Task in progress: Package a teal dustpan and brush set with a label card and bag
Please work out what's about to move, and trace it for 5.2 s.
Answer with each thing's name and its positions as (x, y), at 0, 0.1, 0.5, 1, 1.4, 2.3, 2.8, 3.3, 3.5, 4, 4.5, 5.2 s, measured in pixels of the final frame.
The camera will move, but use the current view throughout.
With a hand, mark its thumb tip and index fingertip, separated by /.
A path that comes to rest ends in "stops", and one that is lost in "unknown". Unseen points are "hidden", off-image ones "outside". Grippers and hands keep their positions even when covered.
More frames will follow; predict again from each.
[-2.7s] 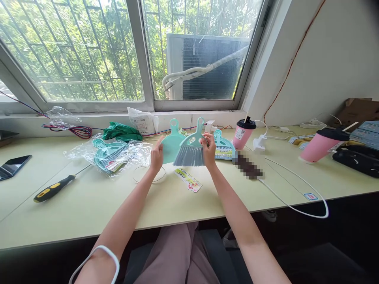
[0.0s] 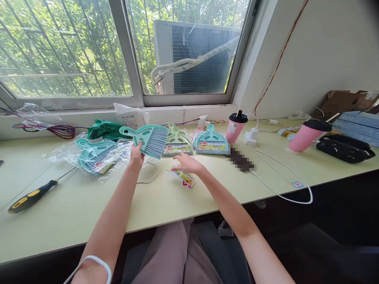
teal dustpan: (147, 140) (146, 140) (147, 140) (166, 143) (168, 144) (171, 144) (174, 145) (175, 147) (172, 153) (171, 152) (170, 147) (174, 140)
teal hand brush: (148, 140) (148, 139) (148, 139) (166, 142) (168, 142) (171, 143) (174, 144) (174, 147) (172, 153) (170, 150) (169, 146) (174, 140)
colorful label card: (184, 178) (185, 176) (181, 171) (180, 147) (175, 150) (178, 150) (178, 149) (180, 150) (176, 156) (174, 156) (174, 153) (179, 148)
clear plastic bag: (123, 151) (123, 151) (123, 151) (123, 151) (123, 151) (123, 151) (123, 151) (128, 156) (132, 152) (132, 140) (143, 129) (137, 115)
left hand: (142, 139)/(141, 140) (141, 139)/(140, 139) (141, 139)/(139, 137) (159, 143)/(156, 143) (169, 147)/(161, 144) (174, 152)/(163, 145) (166, 146)/(158, 139) (143, 157)/(143, 151) (139, 154)/(142, 150) (141, 148)/(145, 143) (158, 146)/(162, 143) (161, 143)/(156, 136)
right hand: (172, 169)/(173, 161) (176, 178)/(172, 165) (180, 172)/(173, 156) (182, 141)/(182, 145) (178, 146)/(180, 150) (179, 146)/(180, 147) (180, 147)/(182, 146) (182, 149)/(184, 147) (179, 153)/(180, 151) (177, 152)/(179, 151) (175, 150)/(177, 149) (182, 145)/(183, 143)

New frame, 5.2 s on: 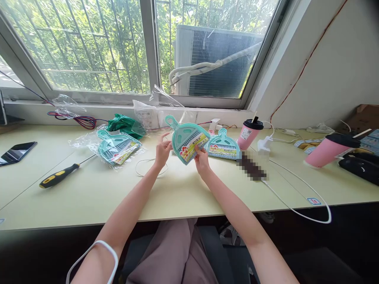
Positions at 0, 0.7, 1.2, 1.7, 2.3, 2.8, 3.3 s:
teal dustpan: (187, 140) (178, 145) (164, 162) (186, 142) (189, 141) (192, 142) (186, 140)
teal hand brush: (187, 139) (179, 144) (165, 161) (186, 141) (189, 140) (192, 141) (186, 140)
colorful label card: (194, 147) (187, 150) (177, 164) (194, 149) (196, 149) (197, 153) (191, 151)
clear plastic bag: (164, 110) (156, 145) (166, 139) (175, 135) (181, 136) (188, 137) (185, 135)
left hand: (175, 140)/(170, 133) (176, 145)/(179, 144) unknown
right hand: (195, 145)/(196, 143) (189, 147)/(188, 146) (177, 160)/(175, 157) (194, 147)/(195, 145) (197, 148)/(199, 147) (204, 144)/(203, 144) (198, 144)/(197, 140)

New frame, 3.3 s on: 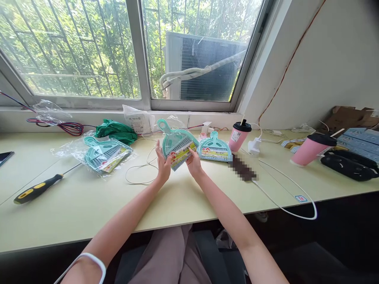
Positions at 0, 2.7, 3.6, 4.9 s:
teal dustpan: (177, 145) (176, 150) (180, 147) (167, 146)
teal hand brush: (177, 144) (176, 150) (180, 146) (167, 145)
colorful label card: (182, 155) (182, 157) (185, 157) (171, 154)
clear plastic bag: (175, 140) (175, 148) (180, 146) (168, 148)
left hand: (174, 153)/(159, 140) (166, 146)/(176, 147) (182, 158)/(176, 150) (158, 155)/(159, 148)

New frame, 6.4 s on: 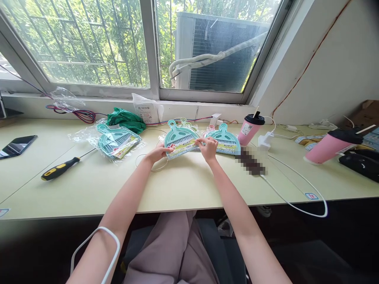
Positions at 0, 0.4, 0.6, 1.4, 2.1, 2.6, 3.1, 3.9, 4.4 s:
teal dustpan: (180, 139) (182, 137) (182, 140) (187, 134) (187, 133) (185, 132) (185, 136) (186, 135) (188, 139)
teal hand brush: (180, 137) (182, 136) (182, 138) (187, 133) (187, 132) (185, 130) (185, 135) (186, 134) (188, 138)
clear plastic bag: (180, 140) (182, 138) (182, 141) (186, 135) (187, 134) (185, 133) (185, 136) (186, 135) (188, 139)
left hand: (175, 151)/(174, 145) (177, 150)/(177, 143) (177, 153)/(178, 146) (178, 140)/(174, 137) (176, 139)/(173, 141) (181, 141)/(171, 141) (173, 139)/(171, 142) (167, 137)/(167, 138) (113, 149)/(100, 148)
right hand: (197, 139)/(194, 143) (199, 137)/(200, 135) (194, 144)/(196, 141) (197, 141)/(199, 139) unknown

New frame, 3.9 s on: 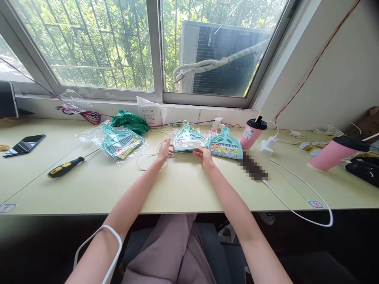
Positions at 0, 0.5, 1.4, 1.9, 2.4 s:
bagged teal dustpan and brush set: (121, 142) (121, 142) (132, 141) (130, 135) (128, 127)
left hand: (169, 139)/(169, 140) (117, 150)/(105, 148) (130, 141)/(125, 142) unknown
right hand: (198, 147)/(198, 148) (198, 152)/(197, 159) (194, 153)/(192, 161) (188, 150)/(188, 159) (181, 149)/(179, 153)

